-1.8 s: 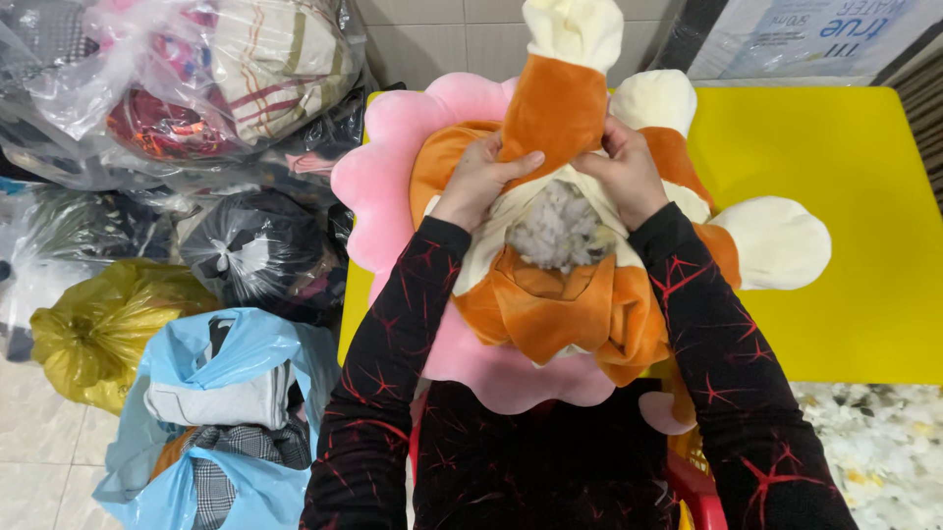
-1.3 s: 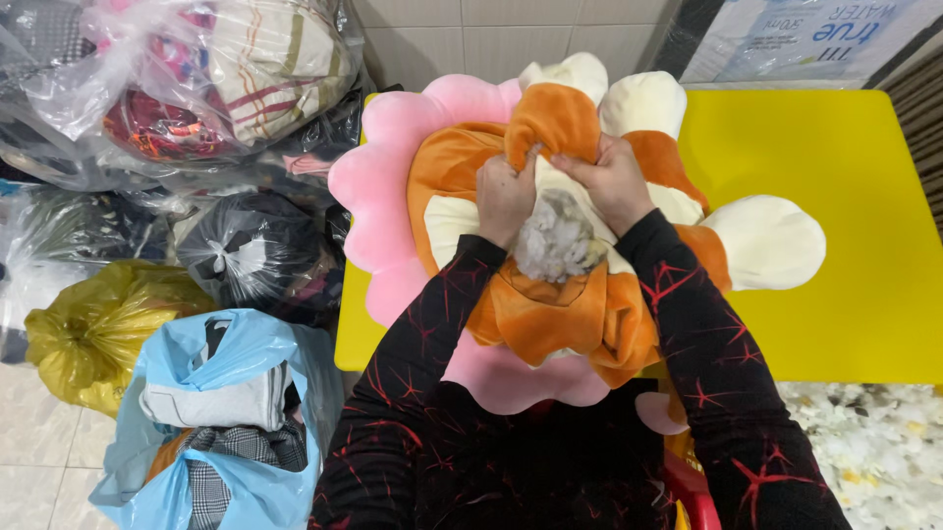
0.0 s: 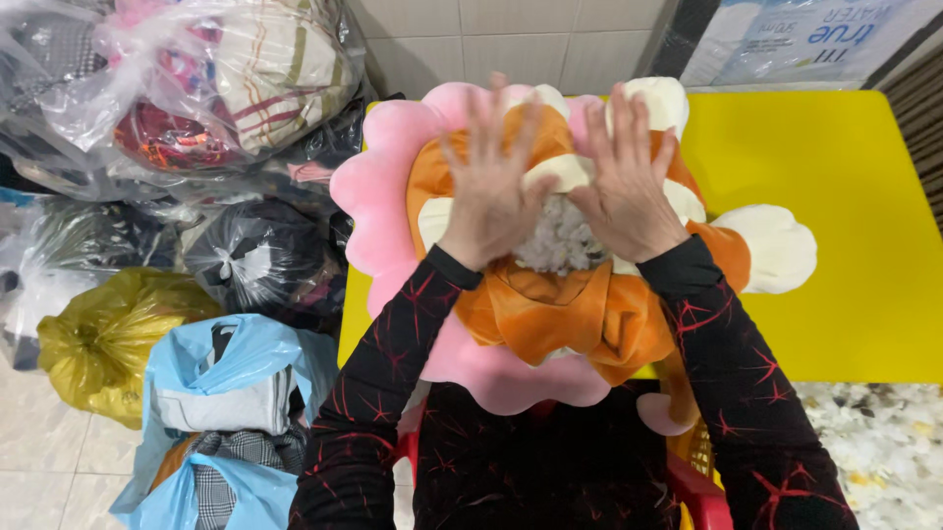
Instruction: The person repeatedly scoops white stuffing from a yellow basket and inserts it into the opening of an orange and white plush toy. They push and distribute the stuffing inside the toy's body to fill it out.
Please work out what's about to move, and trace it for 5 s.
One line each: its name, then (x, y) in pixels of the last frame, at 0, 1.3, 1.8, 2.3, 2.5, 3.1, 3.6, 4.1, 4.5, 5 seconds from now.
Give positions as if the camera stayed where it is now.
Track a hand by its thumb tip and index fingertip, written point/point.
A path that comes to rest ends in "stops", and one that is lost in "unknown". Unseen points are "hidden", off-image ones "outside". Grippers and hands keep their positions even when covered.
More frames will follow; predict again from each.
left hand: (556, 176)/(526, 104) (517, 204)/(516, 146) (550, 234)/(520, 138) (526, 194)/(505, 134) (525, 196)/(491, 129) (513, 221)/(505, 204) (530, 176)/(521, 147) (534, 168)/(527, 169) (511, 171)/(476, 129) (508, 174)/(509, 118)
right hand: (570, 191)/(592, 113) (552, 199)/(534, 129) (557, 202)/(579, 116) (544, 202)/(547, 132) (531, 197)/(541, 120) (540, 178)/(543, 140) (566, 160)/(581, 119) (553, 145)/(550, 136) (563, 151)/(577, 98) (530, 187)/(570, 125)

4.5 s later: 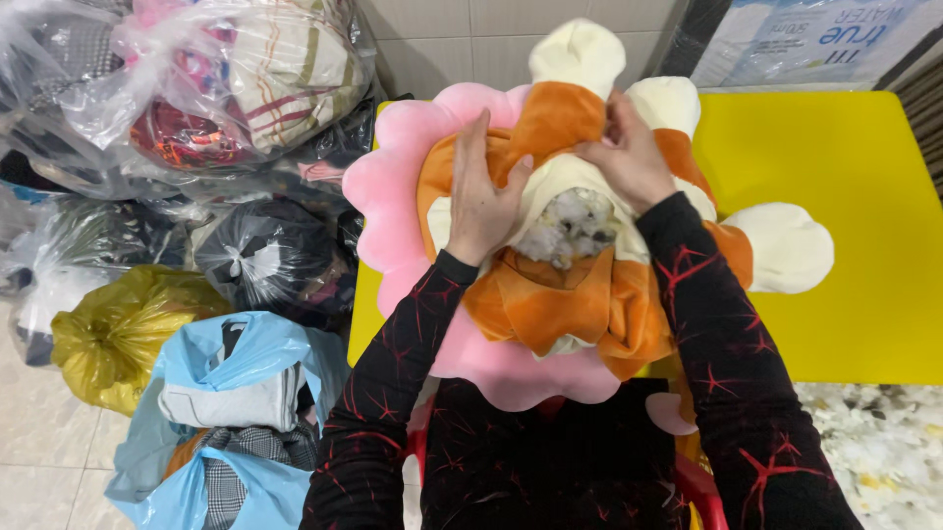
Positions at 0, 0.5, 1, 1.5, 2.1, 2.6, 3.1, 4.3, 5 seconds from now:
left hand: (528, 166)/(493, 124) (524, 170)/(526, 114) (549, 205)/(538, 170) (594, 232)/(564, 146) (529, 141)/(520, 135) (547, 143)/(538, 138) (549, 232)/(531, 140) (582, 264)/(557, 171) (534, 158)/(525, 124)
right hand: (579, 148)/(594, 95) (545, 184)/(587, 122) (572, 186)/(573, 127) (571, 181)/(582, 138) (566, 167)/(576, 112) (559, 146)/(560, 135) (572, 232)/(583, 116) (567, 192)/(578, 138) (564, 157)/(557, 122)

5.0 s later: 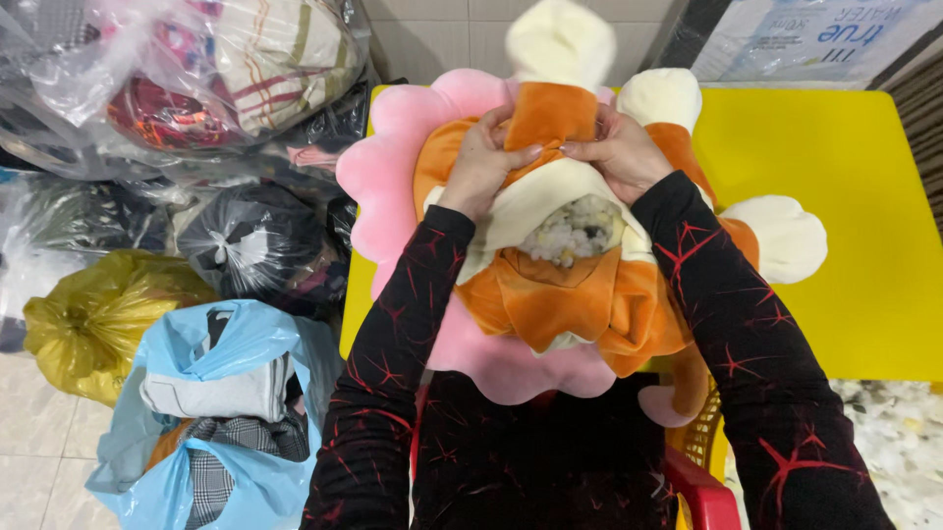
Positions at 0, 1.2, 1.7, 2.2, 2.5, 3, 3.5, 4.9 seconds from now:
left hand: (537, 147)/(528, 112) (520, 148)/(522, 135) (544, 212)/(557, 157) (553, 148)/(535, 110) (567, 158)/(560, 128) (565, 166)/(549, 107) (556, 226)/(564, 138) (536, 142)/(542, 124)
right hand: (567, 146)/(561, 111) (575, 160)/(580, 147) (587, 137)/(593, 123) (581, 147)/(585, 128) (576, 142)/(572, 132) (577, 157)/(584, 106) (583, 240)/(616, 127) (571, 149)/(575, 112)

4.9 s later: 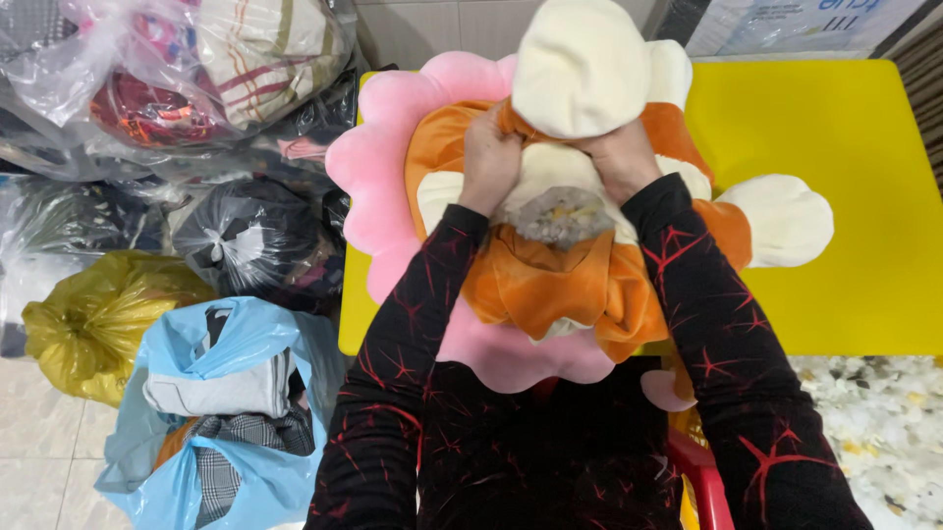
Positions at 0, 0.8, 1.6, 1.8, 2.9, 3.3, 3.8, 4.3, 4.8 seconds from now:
orange and white plush lion with pink mane: (554, 216) (549, 223) (556, 224) (562, 228) (591, 226) stops
clump of white stuffing: hidden hidden hidden hidden hidden (923, 528) (883, 503) (921, 382) (634, 210)
left hand: (525, 129)/(530, 110) (535, 117)/(526, 97) (581, 209)/(566, 132) (635, 246)/(625, 166) (811, 501)/(844, 440) (864, 513)/(932, 499) (852, 467)/(862, 444) (868, 386)/(893, 343) (584, 221)/(613, 160)
right hand: (561, 134)/(563, 95) (557, 121)/(560, 89) (611, 201)/(630, 131) (750, 251)/(793, 186) (850, 508)/(893, 479) (914, 518)/outside outside (913, 458)/outside (661, 241)/(665, 187)

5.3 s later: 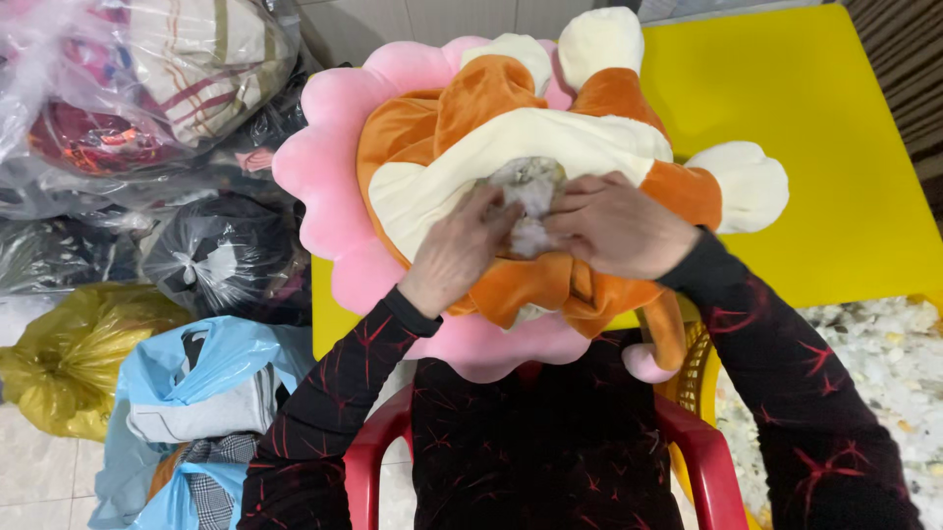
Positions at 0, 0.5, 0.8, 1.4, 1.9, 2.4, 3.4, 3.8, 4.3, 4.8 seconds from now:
clump of white stuffing: (529, 213) (541, 168) hidden hidden hidden hidden hidden hidden hidden hidden
left hand: (505, 234)/(522, 200) (561, 187)/(561, 166) (519, 211)/(491, 144) (446, 140)/(420, 60) (478, 157)/(406, 96) (454, 170)/(414, 93) (480, 158)/(483, 128) (486, 189)/(484, 173) (474, 167)/(444, 90) (472, 112)/(449, 126)
right hand: (569, 243)/(549, 232) (579, 144)/(588, 132) (571, 179)/(571, 80) (560, 177)/(564, 67) (483, 167)/(498, 38) (522, 162)/(509, 49) (520, 174)/(542, 157) (525, 162)/(525, 157) (503, 128)/(497, 69) (504, 131)/(507, 99)

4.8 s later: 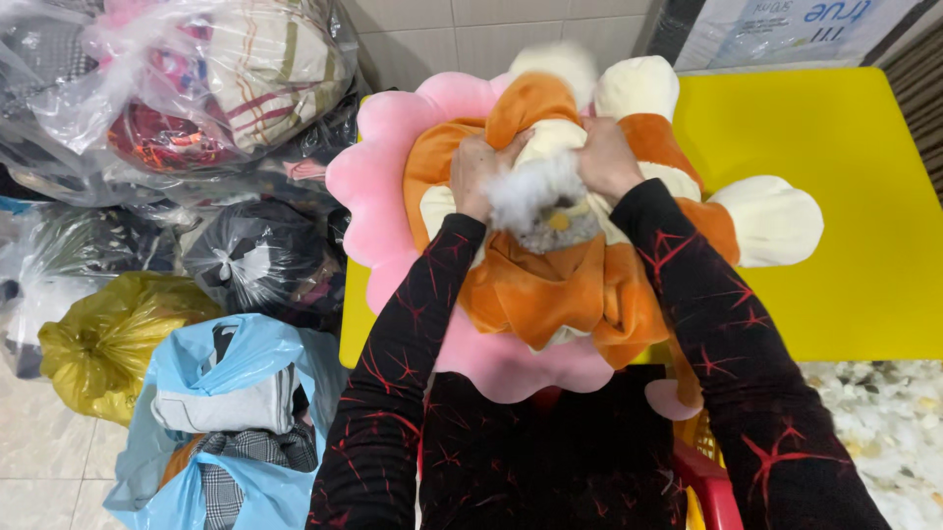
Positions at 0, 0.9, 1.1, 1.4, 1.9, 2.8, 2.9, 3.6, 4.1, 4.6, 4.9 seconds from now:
left hand: (528, 138)/(503, 149) (496, 152)/(504, 109) (500, 155)/(491, 118) (534, 216)/(500, 96) (556, 216)/(535, 116) (484, 156)/(480, 142) (484, 157)/(479, 141) (509, 113)/(469, 89) (539, 172)/(506, 125) (568, 162)/(502, 93) (594, 178)/(570, 87)
right hand: (556, 158)/(560, 130) (540, 198)/(594, 90) (530, 200)/(574, 87) (536, 197)/(582, 66) (536, 195)/(547, 121) (534, 176)/(520, 120) (529, 167)/(526, 119) (602, 124)/(607, 58) (591, 122)/(586, 91) (583, 123)/(591, 97) (629, 115)/(584, 97)

